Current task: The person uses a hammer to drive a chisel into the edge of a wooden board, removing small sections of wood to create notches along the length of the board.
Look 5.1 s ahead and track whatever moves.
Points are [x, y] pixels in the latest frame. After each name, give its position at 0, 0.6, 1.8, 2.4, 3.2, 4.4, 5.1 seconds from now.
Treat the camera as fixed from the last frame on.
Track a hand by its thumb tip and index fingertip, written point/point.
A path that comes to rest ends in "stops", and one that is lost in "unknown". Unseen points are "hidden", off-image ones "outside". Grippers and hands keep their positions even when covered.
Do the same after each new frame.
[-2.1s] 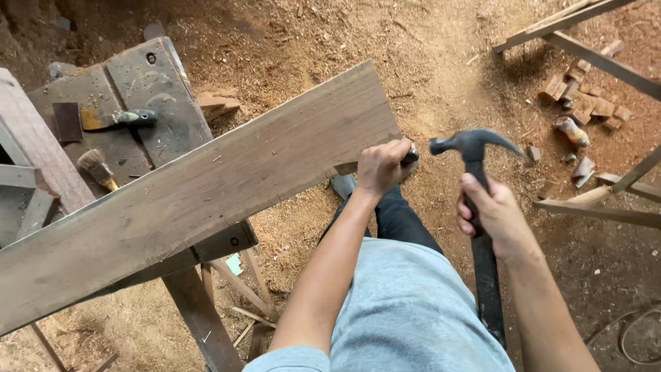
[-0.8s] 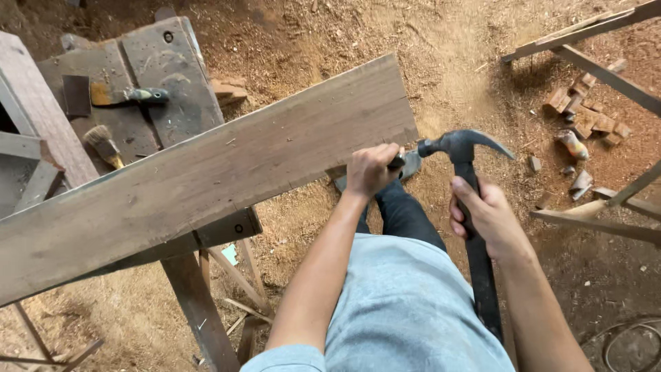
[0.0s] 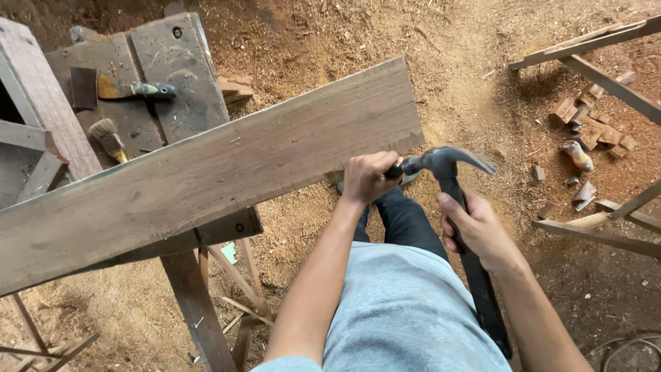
black claw hammer: [461, 221] [468, 214] [457, 220] [454, 223] [460, 222] [453, 219] [445, 222]
right hand: [443, 195]/[447, 208] [446, 199]/[447, 208] [444, 192]/[446, 204] [442, 200]/[443, 213] [446, 196]/[445, 211] [434, 190]/[434, 202] [430, 199]/[433, 211]

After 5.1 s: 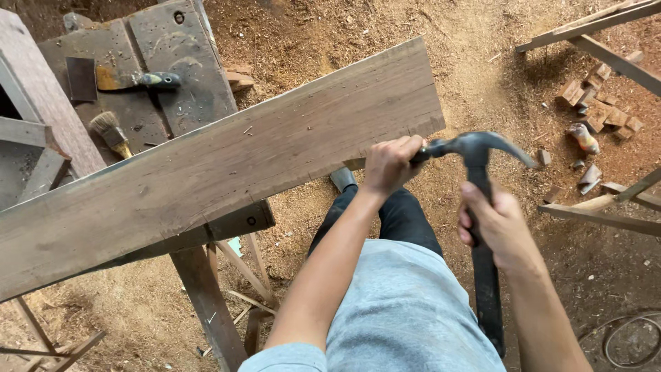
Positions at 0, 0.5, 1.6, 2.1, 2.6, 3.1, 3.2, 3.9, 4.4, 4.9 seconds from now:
black claw hammer: [481, 211] [480, 210] [477, 212] [470, 210] [470, 213] [478, 209] [485, 203] [458, 206] [466, 207] [452, 215]
black-handled chisel: [390, 159] [390, 159] [381, 162] [379, 162] [379, 161] [374, 166] [374, 161] [377, 159] [379, 155] [373, 159]
left hand: [426, 149]/[419, 149] [427, 152]/[422, 149] [416, 158]/[407, 156] [415, 160]/[408, 153] [413, 157]/[405, 154] [408, 161]/[401, 155] [410, 157]/[399, 155] [414, 158]/[408, 150] [414, 159]/[409, 154] [404, 157]/[400, 151]
right hand: [465, 187]/[467, 199] [467, 186]/[468, 199] [457, 190]/[460, 205] [455, 185]/[457, 199] [454, 187]/[457, 201] [463, 185]/[463, 199] [467, 183]/[464, 197] [447, 180]/[447, 196] [455, 187]/[451, 200] [441, 188]/[441, 202]

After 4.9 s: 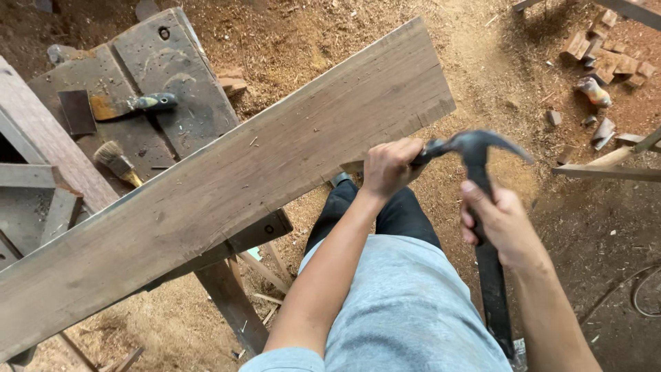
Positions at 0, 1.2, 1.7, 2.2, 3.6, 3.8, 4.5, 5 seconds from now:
black claw hammer: [482, 211] [484, 215] [472, 218] [475, 220] [458, 223] [464, 219] [470, 215] [472, 213]
black-handled chisel: [390, 161] [381, 167] [377, 168] [367, 169] [364, 170] [363, 170] [361, 168] [367, 166]
left hand: [422, 156]/[418, 151] [418, 164]/[411, 160] [413, 163]/[406, 158] [403, 165]/[393, 162] [397, 164]/[393, 157] [397, 163]/[393, 156] [396, 160]/[390, 157] [400, 161]/[395, 156]
right hand: [468, 185]/[469, 199] [464, 191]/[465, 203] [457, 193]/[459, 207] [456, 199]/[455, 213] [442, 199]/[443, 210] [444, 196]/[446, 208] [455, 195]/[457, 206] [451, 192]/[453, 204]

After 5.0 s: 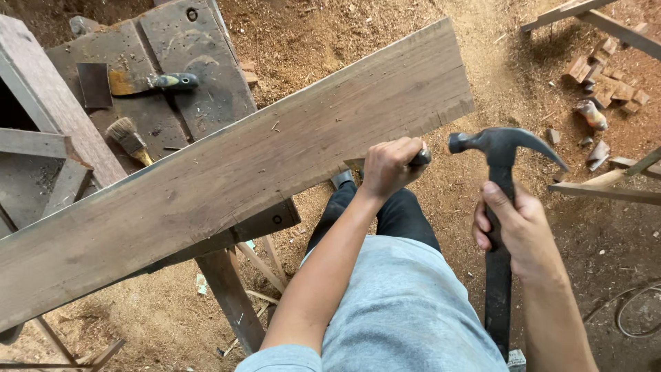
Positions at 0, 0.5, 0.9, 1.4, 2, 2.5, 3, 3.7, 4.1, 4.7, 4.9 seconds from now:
black claw hammer: [500, 212] [491, 211] [497, 203] [487, 202] [489, 203] [501, 196] [489, 200] [497, 203] [495, 200] [504, 201] [488, 204]
right hand: [480, 189]/[479, 202] [476, 184]/[480, 198] [479, 172]/[478, 184] [471, 172]/[474, 185] [476, 167]/[478, 181] [484, 168]/[483, 180] [471, 171]/[474, 188] [481, 179]/[479, 192] [480, 175]/[483, 190] [485, 169]/[485, 187] [476, 173]/[477, 190]

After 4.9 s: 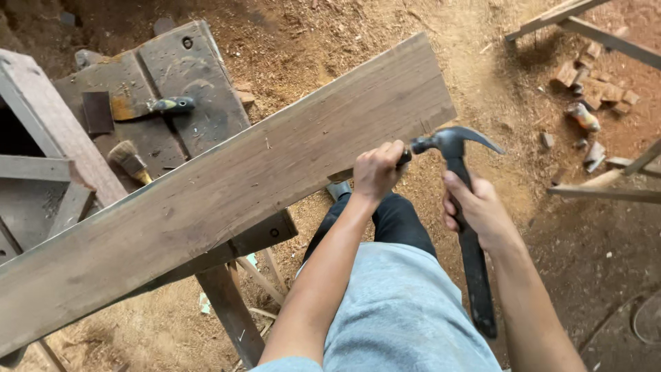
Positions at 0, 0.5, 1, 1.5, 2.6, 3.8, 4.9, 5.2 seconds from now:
black-handled chisel: [375, 165] [373, 167] [374, 167] [373, 165] [373, 164] [366, 165] [357, 167] [358, 168]
left hand: [411, 155]/[402, 150] [405, 155]/[395, 155] [406, 157]/[397, 154] [406, 154]/[396, 153] [403, 151]/[395, 149] [395, 152]/[387, 149] [383, 151]/[378, 157] [387, 153]/[379, 158]
right hand: [451, 173]/[453, 190] [447, 174]/[449, 190] [454, 177]/[457, 194] [455, 172]/[457, 188] [448, 165]/[449, 183] [449, 165]/[454, 181] [438, 164]/[443, 182] [435, 166]/[438, 182]

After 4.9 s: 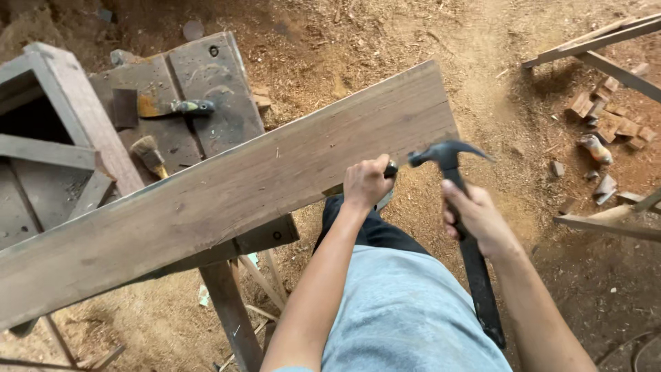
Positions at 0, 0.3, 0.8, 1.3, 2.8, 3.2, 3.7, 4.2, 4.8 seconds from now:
black claw hammer: [463, 213] [459, 215] [458, 211] [466, 220] [461, 229] [463, 223] [443, 228] [463, 228] [438, 237]
left hand: [391, 166]/[386, 172] [395, 168]/[386, 172] [396, 170]/[385, 171] [394, 177]/[386, 176] [393, 183]/[386, 184] [393, 183]/[387, 183] [391, 187]/[384, 184] [386, 180]/[379, 178] [386, 182]/[378, 182]
right hand: [441, 184]/[445, 202] [439, 186]/[440, 201] [443, 185]/[446, 203] [444, 195]/[447, 209] [441, 200]/[444, 214] [442, 198]/[443, 213] [424, 203]/[429, 215] [443, 205]/[446, 222] [422, 216]/[429, 229]

